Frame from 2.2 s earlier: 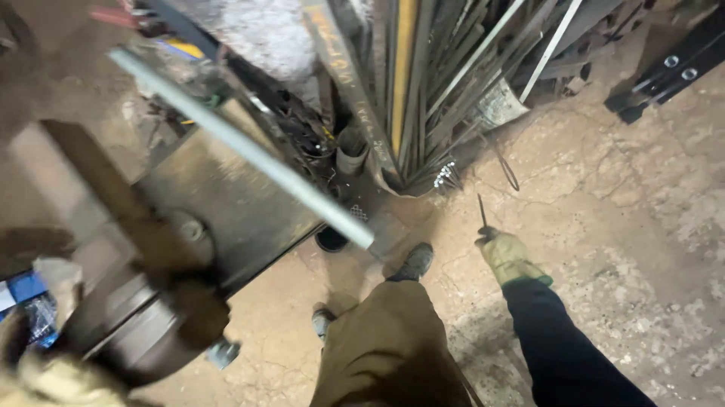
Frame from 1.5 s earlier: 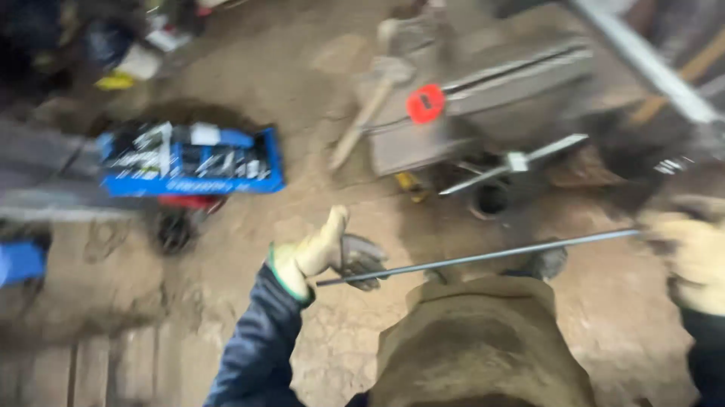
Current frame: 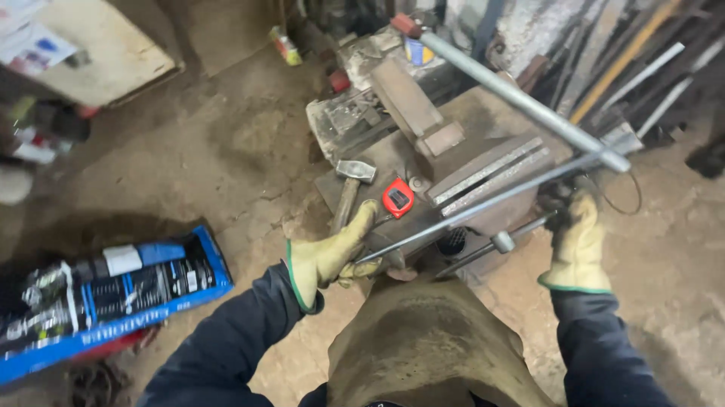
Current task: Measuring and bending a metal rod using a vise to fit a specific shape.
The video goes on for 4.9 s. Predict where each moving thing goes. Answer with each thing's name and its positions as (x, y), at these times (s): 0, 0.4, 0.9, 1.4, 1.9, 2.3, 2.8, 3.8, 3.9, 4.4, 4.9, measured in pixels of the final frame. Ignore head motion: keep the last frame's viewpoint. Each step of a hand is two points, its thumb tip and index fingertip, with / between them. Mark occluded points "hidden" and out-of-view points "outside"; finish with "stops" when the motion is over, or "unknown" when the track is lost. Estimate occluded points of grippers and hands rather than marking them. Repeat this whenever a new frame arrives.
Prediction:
thin steel rod: (485, 205) (469, 167) (476, 184) (476, 176) (474, 172) (469, 173) (468, 173) (436, 176) stops
red tape measure: (398, 198) (398, 198) (398, 198) (398, 198) (398, 198) (398, 198) (398, 198) (398, 198) (398, 198) (388, 190) (358, 250)
steel vise handle: (502, 242) (485, 238) (485, 238) (488, 248) (495, 236) (467, 243) (485, 242) (510, 236) (513, 237) (476, 236) (476, 236)
left hand: (366, 204)/(404, 246) (353, 187)/(409, 228) (367, 179)/(401, 225) (394, 242)/(389, 239) (386, 237)/(386, 248) (384, 238)/(385, 250) (384, 241)/(388, 244) (368, 192)/(377, 212) (387, 209)/(379, 199) (404, 216)/(387, 194) (390, 293)/(379, 240)
right hand: (586, 207)/(569, 182) (542, 176)/(563, 165) (537, 149)/(543, 144) (503, 259)/(465, 275) (561, 209)/(538, 212) (460, 261)/(471, 243) (527, 230)/(528, 227) (464, 273)/(462, 272) (461, 274)/(459, 273) (484, 297)/(496, 303) (434, 282)/(436, 266)

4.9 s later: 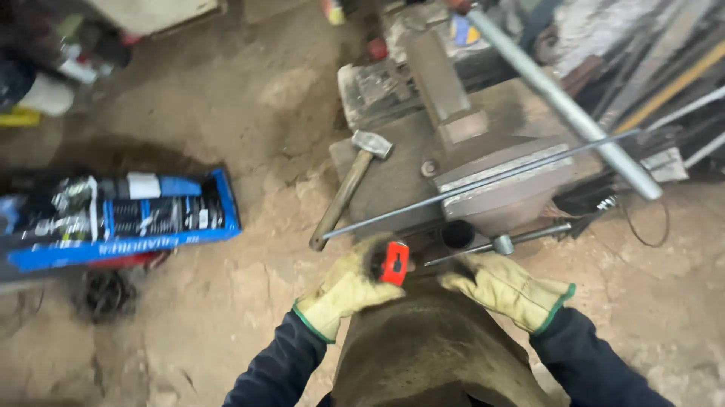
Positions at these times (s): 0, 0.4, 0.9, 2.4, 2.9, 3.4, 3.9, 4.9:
thin steel rod: (481, 183) (481, 183) (481, 183) (481, 183) (528, 196) stops
red tape measure: (393, 263) (378, 309) (266, 262) (403, 216) (403, 216) (403, 216) (403, 216) (414, 311)
steel vise handle: (498, 245) (498, 245) (498, 245) (498, 245) (513, 264) (509, 263) (482, 271) (510, 262)
left hand: (404, 295)/(392, 239) (396, 335)/(403, 280) (306, 281)/(324, 252) (368, 224)/(357, 209) (403, 245)/(392, 239) (399, 249)/(388, 247) (401, 245)/(392, 241) (407, 339)/(421, 278)
right hand: (446, 285)/(447, 267) (413, 295)/(414, 294) (439, 248)/(420, 260) (405, 314)/(409, 301) (509, 266)/(515, 260) (541, 237)/(539, 229) (434, 317)/(426, 317) (438, 321)/(435, 286)

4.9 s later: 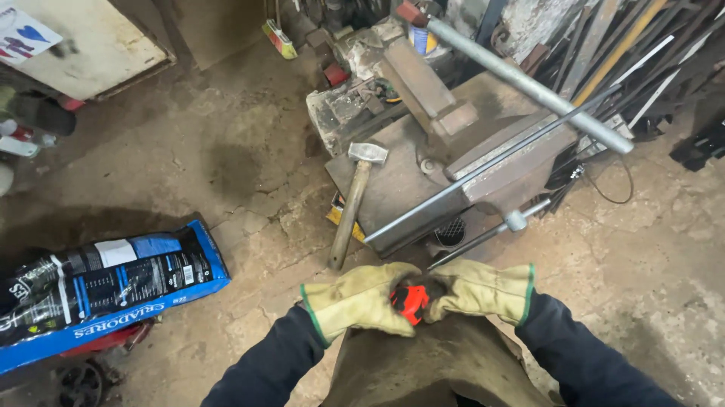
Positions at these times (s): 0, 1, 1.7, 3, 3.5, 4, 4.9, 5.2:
thin steel rod: (493, 163) (493, 163) (493, 163) (510, 168) (507, 164) (514, 159) (474, 167) (474, 167)
red tape measure: (411, 302) (344, 273) (380, 253) (378, 206) (378, 206) (378, 206) (406, 283) (393, 304)
steel vise handle: (493, 233) (493, 233) (493, 233) (483, 248) (486, 247) (468, 248) (473, 234) (473, 234)
left hand: (409, 332)/(415, 271) (360, 278)/(362, 251) (392, 277)/(377, 239) (433, 236)/(416, 228) (428, 224)/(415, 220) (421, 244)/(422, 226) (408, 305)/(404, 258) (385, 336)/(398, 269)
right hand: (438, 310)/(430, 277) (477, 266)/(468, 271) (454, 291)/(450, 291) (399, 302)/(398, 287) (494, 239)/(493, 244) (422, 277)/(419, 282) (425, 279)/(420, 256) (430, 288)/(425, 275)

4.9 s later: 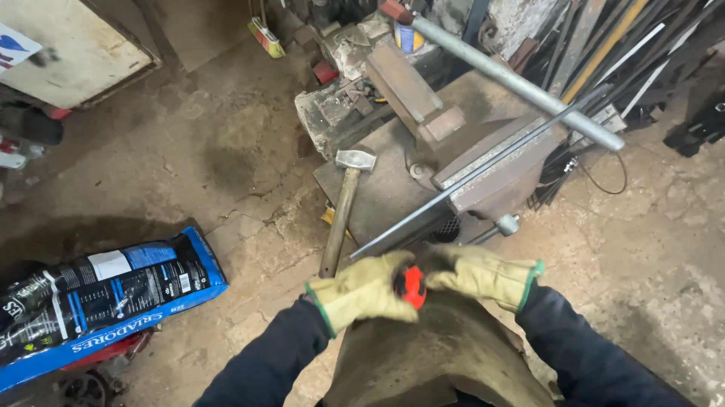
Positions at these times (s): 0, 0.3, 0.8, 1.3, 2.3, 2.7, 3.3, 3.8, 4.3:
red tape measure: (411, 286) (399, 307) (342, 284) (348, 264) (352, 265) (356, 259) (360, 255) (406, 208) (419, 190)
steel vise handle: (485, 235) (485, 235) (485, 235) (463, 249) (460, 264) (466, 260) (471, 254) (475, 245) (482, 242)
left hand: (414, 309)/(409, 261) (391, 340)/(403, 271) (346, 300)/(355, 263) (355, 277)/(364, 240) (358, 269)/(367, 247) (359, 255)/(372, 234) (363, 258)/(374, 231) (414, 238)/(401, 218) (355, 195)/(348, 195)
right hand: (431, 281)/(426, 258) (436, 290)/(430, 277) (462, 248)/(448, 255) (468, 247)/(458, 254) (462, 269)/(456, 273) (459, 267)/(455, 268) (451, 266)/(446, 266) (434, 296)/(435, 295) (415, 294)/(429, 286)

